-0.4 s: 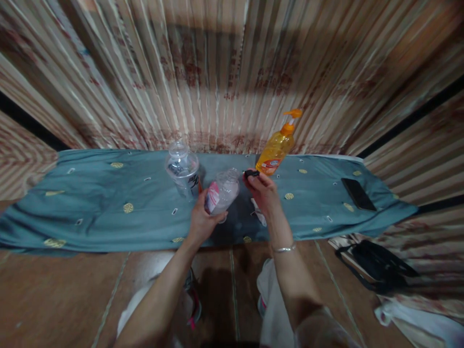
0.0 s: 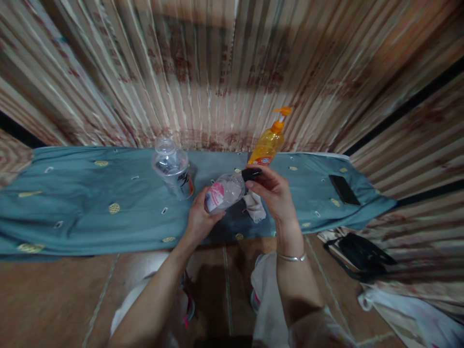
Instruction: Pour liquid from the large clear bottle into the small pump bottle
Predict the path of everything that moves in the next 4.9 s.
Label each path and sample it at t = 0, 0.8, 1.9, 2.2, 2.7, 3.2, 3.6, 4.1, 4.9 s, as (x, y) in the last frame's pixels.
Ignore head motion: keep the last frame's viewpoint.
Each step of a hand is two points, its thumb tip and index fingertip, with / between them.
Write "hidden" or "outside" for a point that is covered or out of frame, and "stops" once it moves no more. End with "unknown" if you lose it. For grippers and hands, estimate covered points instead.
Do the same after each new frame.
small clear bottle with pink label: (225, 192) (231, 192) (234, 187) stops
left hand: (222, 211)/(209, 187) (224, 208)/(217, 185) (227, 201)/(221, 181) stops
right hand: (243, 183)/(245, 169) (251, 185)/(252, 176) (250, 180)/(256, 160) (249, 178)/(255, 161) (250, 177)/(257, 161) (249, 179)/(255, 160) (249, 176)/(255, 161) stops

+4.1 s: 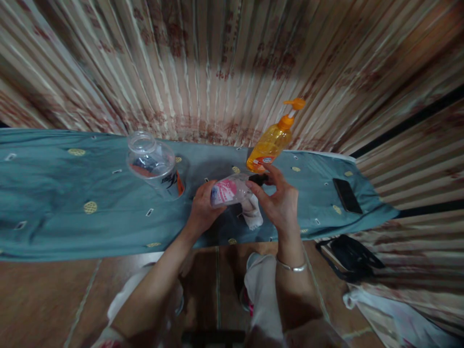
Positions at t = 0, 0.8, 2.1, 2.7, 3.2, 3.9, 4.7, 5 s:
small clear bottle with pink label: (231, 190) (230, 191) (247, 177) (267, 171) stops
black pump cap: (256, 180) (256, 180) (273, 158) (283, 163) (285, 154) stops
left hand: (221, 204)/(217, 182) (222, 204)/(217, 182) (241, 196)/(227, 173) (258, 188)/(255, 166) (260, 189)/(255, 167) (260, 192)/(254, 171) (211, 206)/(206, 183) (182, 197)/(123, 170)
right hand: (247, 182)/(259, 164) (249, 180)/(260, 164) (240, 187)/(250, 174) (264, 184)/(270, 166) (266, 182)/(272, 167) (264, 183)/(268, 176) (246, 206)/(256, 189) (249, 217)/(252, 194)

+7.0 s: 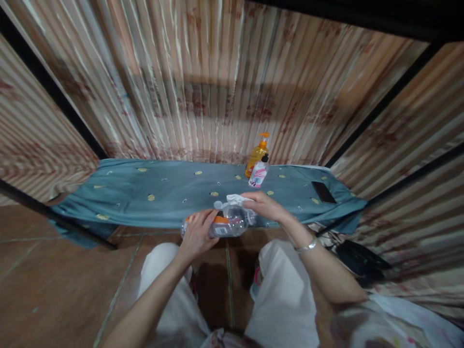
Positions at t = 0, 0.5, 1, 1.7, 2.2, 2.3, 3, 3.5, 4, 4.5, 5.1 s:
large clear plastic bottle: (220, 222) (229, 217) (225, 200) (217, 188) (216, 183) (216, 183) (212, 181) (214, 187) (206, 181) (208, 179) (211, 184)
white bottle cap: (218, 205) (218, 205) (218, 205) (218, 205) (218, 205) (218, 205) (218, 205) (218, 205) (218, 205) (218, 205) (237, 180)
crumpled white tissue: (241, 202) (257, 211) (239, 174) (235, 162) (235, 158) (235, 157) (237, 153) (230, 151) (236, 175) stops
left hand: (215, 232)/(218, 211) (232, 233)/(218, 208) (227, 211)/(222, 190) (211, 195)/(216, 181) (211, 193)/(211, 177) (211, 192)/(210, 176) (212, 190)/(209, 174) (209, 195)/(214, 180) (207, 193)/(196, 176) (211, 192)/(197, 176) (212, 195)/(202, 177)
right hand: (241, 205)/(233, 206) (250, 223)/(248, 207) (242, 202)/(233, 187) (240, 177)/(236, 179) (237, 178)/(233, 180) (236, 178)/(232, 180) (232, 187)/(226, 179) (235, 173)/(228, 171) (243, 190)/(239, 187) (221, 204)/(222, 193) (233, 185)/(234, 176)

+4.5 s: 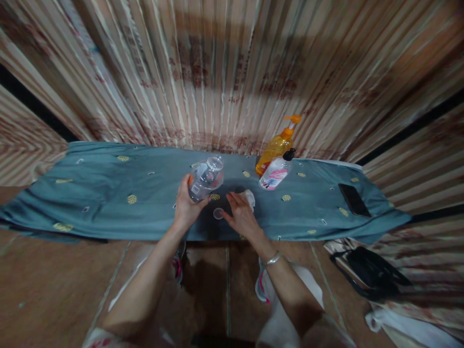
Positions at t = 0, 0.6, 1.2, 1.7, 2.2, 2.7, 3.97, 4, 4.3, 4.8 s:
large clear plastic bottle: (205, 180) (209, 186) (217, 192) (223, 193) (224, 194) (224, 194) (224, 194) (224, 194) (223, 193) (217, 192)
white bottle cap: (218, 214) (246, 185) (257, 182) (256, 186) (256, 189) (255, 190) (255, 189) (254, 189) (252, 188) (244, 185)
left hand: (209, 197)/(191, 174) (210, 201)/(197, 176) (215, 202)/(211, 179) (218, 203)/(217, 182) (217, 204)/(218, 183) (216, 204)/(218, 183) (215, 204)/(218, 183) (215, 204)/(218, 184) (215, 203)/(217, 183) (210, 202)/(213, 181)
right hand: (222, 210)/(224, 196) (239, 190)/(241, 177) (252, 187)/(253, 174) (253, 193)/(252, 180) (252, 196)/(250, 184) (248, 195)/(252, 186) (245, 193)/(248, 181) (246, 193)/(247, 183) (248, 192)/(248, 181) (240, 187)/(242, 184)

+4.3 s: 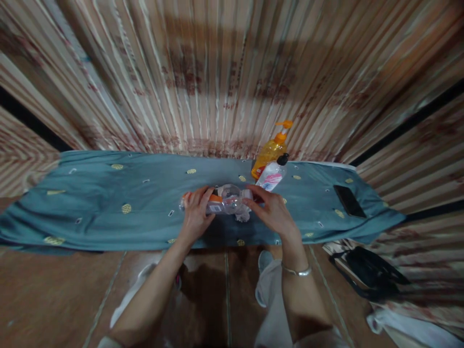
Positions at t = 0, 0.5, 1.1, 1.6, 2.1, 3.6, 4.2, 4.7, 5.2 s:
large clear plastic bottle: (219, 200) (213, 199) (200, 178) (192, 178) (180, 181) stops
white bottle cap: (246, 195) (239, 193) (210, 157) (193, 154) (179, 157) stops
black smartphone: (349, 201) (349, 201) (349, 201) (349, 201) (349, 201) (349, 201) (347, 200) (345, 216) (342, 241)
left hand: (211, 209)/(213, 190) (206, 209)/(208, 188) (210, 194)/(187, 171) (199, 195)/(183, 175) (191, 196)/(172, 176) (182, 196)/(151, 176) (177, 191)/(148, 177) (175, 191)/(145, 177) (202, 203)/(171, 177)
right hand: (243, 199)/(243, 188) (235, 194)/(238, 191) (205, 164)/(206, 149) (190, 160)/(192, 151) (176, 162)/(178, 150) (320, 197)/(317, 202) (338, 206)/(357, 208) unknown

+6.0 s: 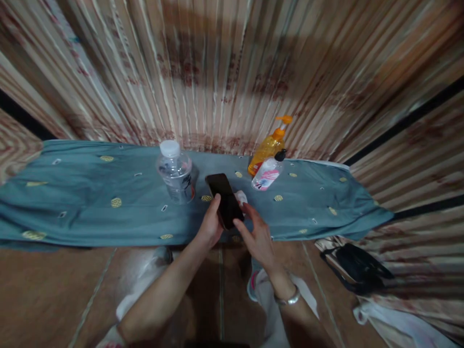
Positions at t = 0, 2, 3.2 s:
left hand: (220, 191)/(234, 195) (204, 188)/(218, 192) (208, 187)/(219, 190)
right hand: (237, 218)/(241, 202) (221, 224)/(221, 208) (233, 212)/(226, 206)

